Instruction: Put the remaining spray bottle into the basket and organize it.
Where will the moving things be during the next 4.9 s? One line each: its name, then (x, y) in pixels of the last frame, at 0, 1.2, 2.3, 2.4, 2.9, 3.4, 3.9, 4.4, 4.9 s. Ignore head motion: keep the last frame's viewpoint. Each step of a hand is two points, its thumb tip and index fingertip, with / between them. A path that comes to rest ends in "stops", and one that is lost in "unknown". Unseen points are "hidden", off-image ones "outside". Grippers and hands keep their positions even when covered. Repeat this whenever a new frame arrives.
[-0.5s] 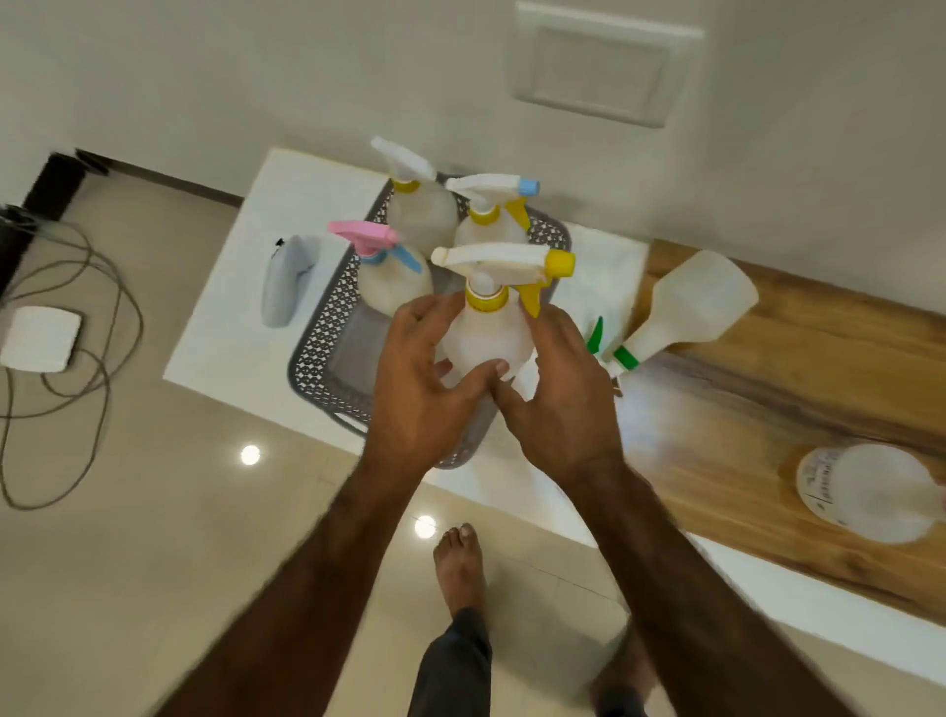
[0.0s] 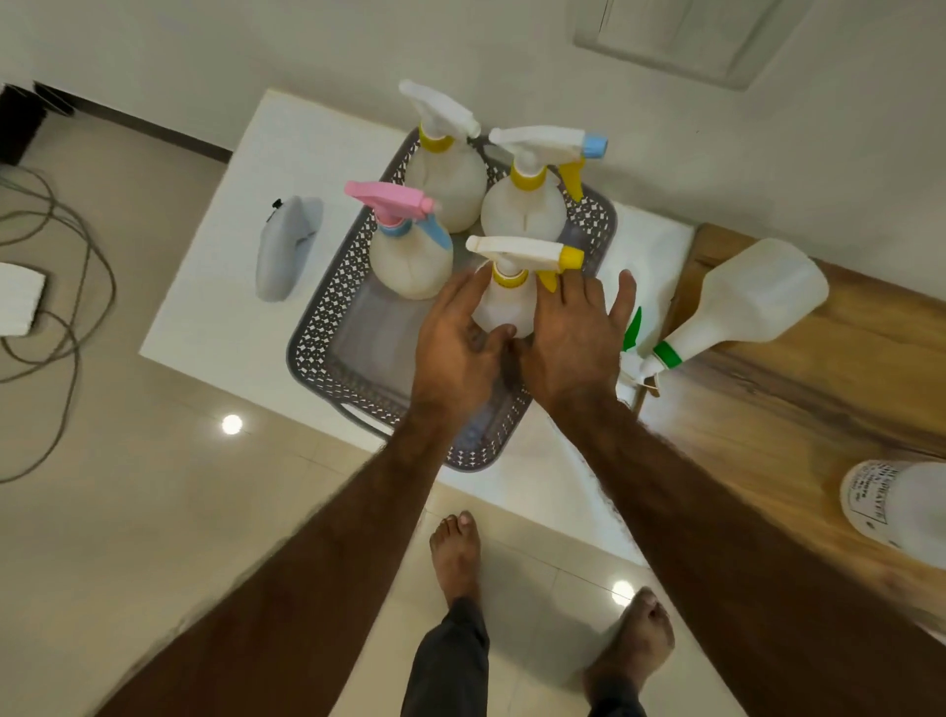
spray bottle with green trigger: (746, 302) (788, 321) (435, 347) (381, 336) (375, 332) stops
spray bottle with blue head and pink nozzle: (905, 509) (905, 509) (905, 509) (905, 509) (905, 509) (905, 509) (905, 509) (876, 485) (798, 472)
left hand: (504, 329)/(490, 270) (709, 349)/(700, 309) (474, 413)/(400, 341) (427, 392)/(352, 319) (401, 367)/(344, 312) (417, 419)/(348, 366) (831, 532)/(833, 476) outside (872, 501)/(849, 449)
right hand: (523, 333)/(555, 285) (845, 449)/(874, 423) (423, 418)/(490, 330) (400, 412)/(434, 325) (398, 378)/(402, 312) (441, 406)/(452, 344) (849, 537)/(854, 515) (923, 537)/outside (794, 514)/(873, 463)

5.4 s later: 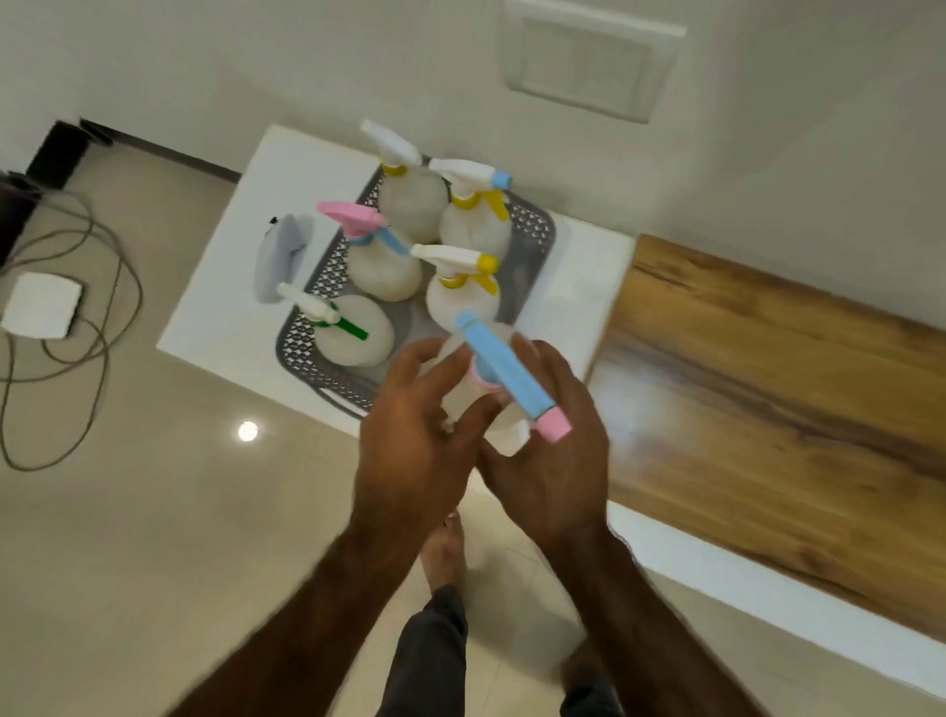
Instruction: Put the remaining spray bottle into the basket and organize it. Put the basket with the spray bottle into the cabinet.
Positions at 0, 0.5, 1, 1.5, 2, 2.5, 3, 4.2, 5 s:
spray bottle with yellow nozzle and trigger: (461, 293) (461, 293) (461, 293) (461, 293) (465, 297) (490, 321) (625, 423) outside outside
spray bottle with green trigger: (349, 327) (349, 327) (349, 327) (349, 327) (355, 329) (367, 313) (491, 330) outside outside
spray bottle with blue head and pink nozzle: (488, 384) (429, 364) (426, 372) (424, 373) (425, 378) (424, 387) (510, 445) outside outside
gray perforated plastic basket: (417, 293) (417, 293) (417, 293) (414, 301) (414, 303) (439, 310) (569, 378) outside outside
left hand: (494, 388)/(480, 344) (422, 367)/(402, 344) (414, 388)/(398, 361) (341, 389)/(350, 392) (338, 395)/(354, 388) (333, 387)/(352, 375) (424, 383)/(441, 380) outside outside
right hand: (460, 421)/(518, 344) (404, 397)/(430, 340) (436, 403)/(451, 361) (540, 224)/(540, 213) (537, 213)/(536, 218) (599, 255)/(594, 260) (790, 421)/(777, 402) outside outside

